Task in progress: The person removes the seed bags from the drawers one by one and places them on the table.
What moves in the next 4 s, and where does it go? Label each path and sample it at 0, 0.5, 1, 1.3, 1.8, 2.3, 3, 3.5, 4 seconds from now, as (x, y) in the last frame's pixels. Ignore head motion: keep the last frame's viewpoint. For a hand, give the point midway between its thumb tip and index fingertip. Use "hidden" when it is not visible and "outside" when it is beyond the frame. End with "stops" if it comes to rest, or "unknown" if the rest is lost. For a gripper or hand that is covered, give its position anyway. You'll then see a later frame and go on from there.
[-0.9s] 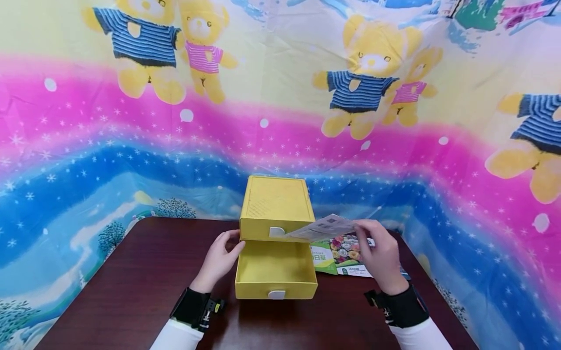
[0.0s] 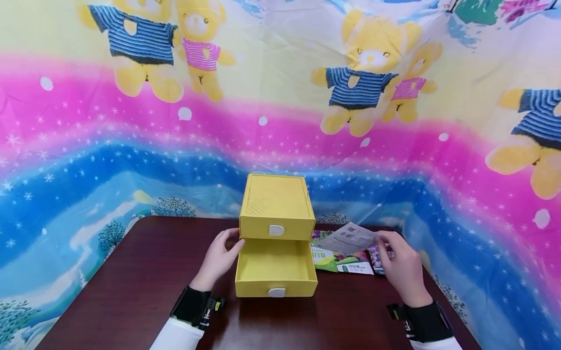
green gourd seed bag: (345, 240) (342, 262) (338, 272) (337, 283) (332, 293) (329, 300) (327, 304) (327, 304) (326, 309)
right hand: (376, 237) (368, 259) (359, 278) (354, 293) (346, 316) (342, 327) (340, 333) (338, 329) (333, 307)

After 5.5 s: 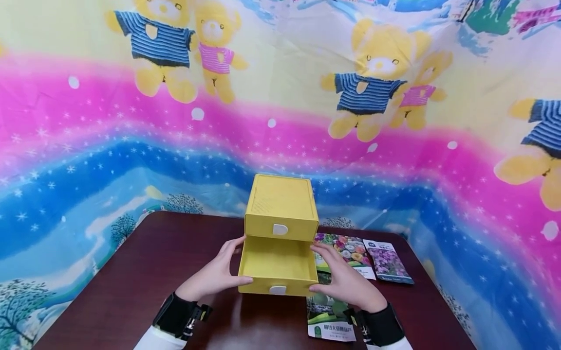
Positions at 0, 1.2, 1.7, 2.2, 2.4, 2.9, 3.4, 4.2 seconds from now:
yellow drawer with white handle: (278, 271) (279, 262) (279, 258) (278, 253) (278, 253) (279, 250) stops
left hand: (250, 258) (245, 248) (243, 246) (244, 243) stops
right hand: (308, 267) (310, 256) (311, 252) (311, 248) (312, 247) (312, 244) (311, 243) (289, 263)

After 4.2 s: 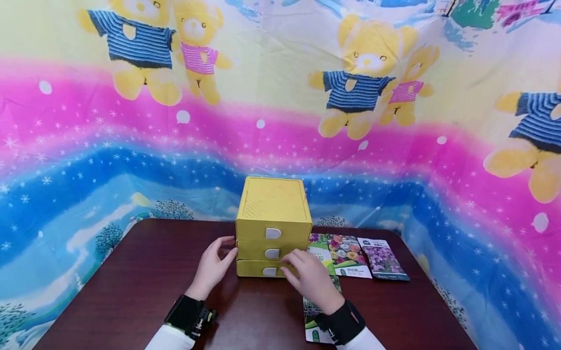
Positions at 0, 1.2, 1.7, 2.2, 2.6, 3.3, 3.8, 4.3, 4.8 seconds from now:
yellow drawer with white handle: (269, 269) (269, 273) (268, 280) (268, 286) (268, 289) (269, 296) (269, 299) stops
right hand: (283, 267) (271, 287) (271, 295) (270, 304) (270, 309) (270, 321) (268, 323) (277, 294) (281, 301)

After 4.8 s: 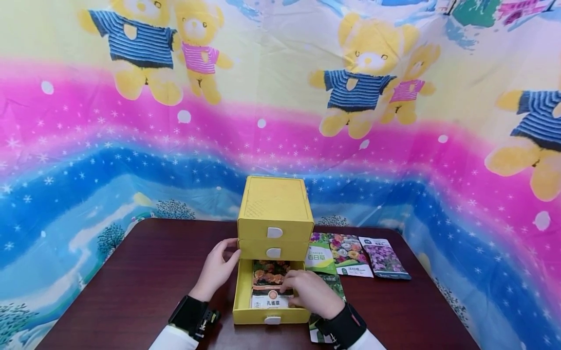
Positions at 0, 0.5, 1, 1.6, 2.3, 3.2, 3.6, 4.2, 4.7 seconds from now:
orange marigold seed bag: (270, 285) (269, 286) (269, 287) (269, 287) (269, 286) (268, 287) (268, 287) (268, 278) (271, 271)
right hand: (283, 300) (282, 302) (283, 303) (284, 303) (282, 305) (281, 305) (282, 302) (285, 285) (292, 270)

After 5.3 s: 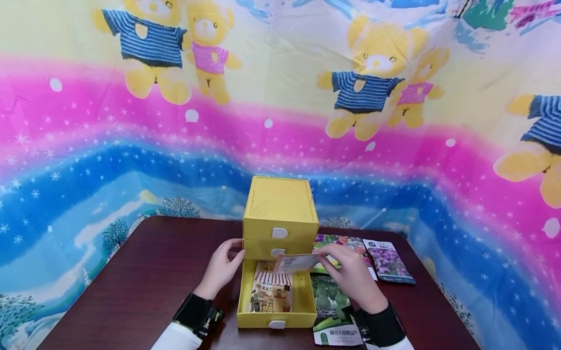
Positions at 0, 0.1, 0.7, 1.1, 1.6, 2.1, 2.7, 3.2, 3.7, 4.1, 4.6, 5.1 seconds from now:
orange marigold seed bag: (296, 262) (301, 260) (346, 255) (367, 267) (375, 281) (375, 290) (372, 302) (369, 307) (368, 310) (369, 310) (368, 310) (362, 297)
right hand: (316, 259) (321, 257) (370, 255) (391, 267) (398, 280) (399, 299) (394, 323) (388, 333) (387, 335) (388, 338) (381, 332) (344, 296)

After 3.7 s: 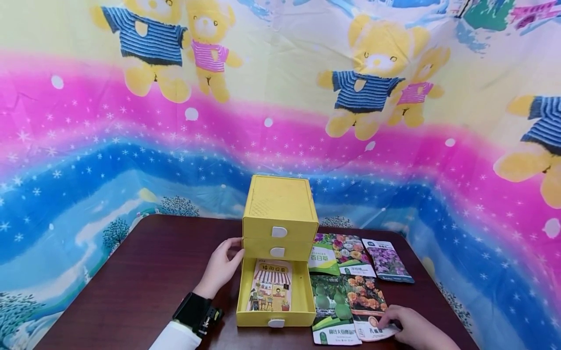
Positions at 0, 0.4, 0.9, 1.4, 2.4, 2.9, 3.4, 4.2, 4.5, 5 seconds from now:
orange marigold seed bag: (369, 308) (369, 308) (369, 309) (365, 296) stops
right hand: (386, 334) (386, 337) (380, 331) (343, 295) (291, 298) (283, 302) (279, 305) stops

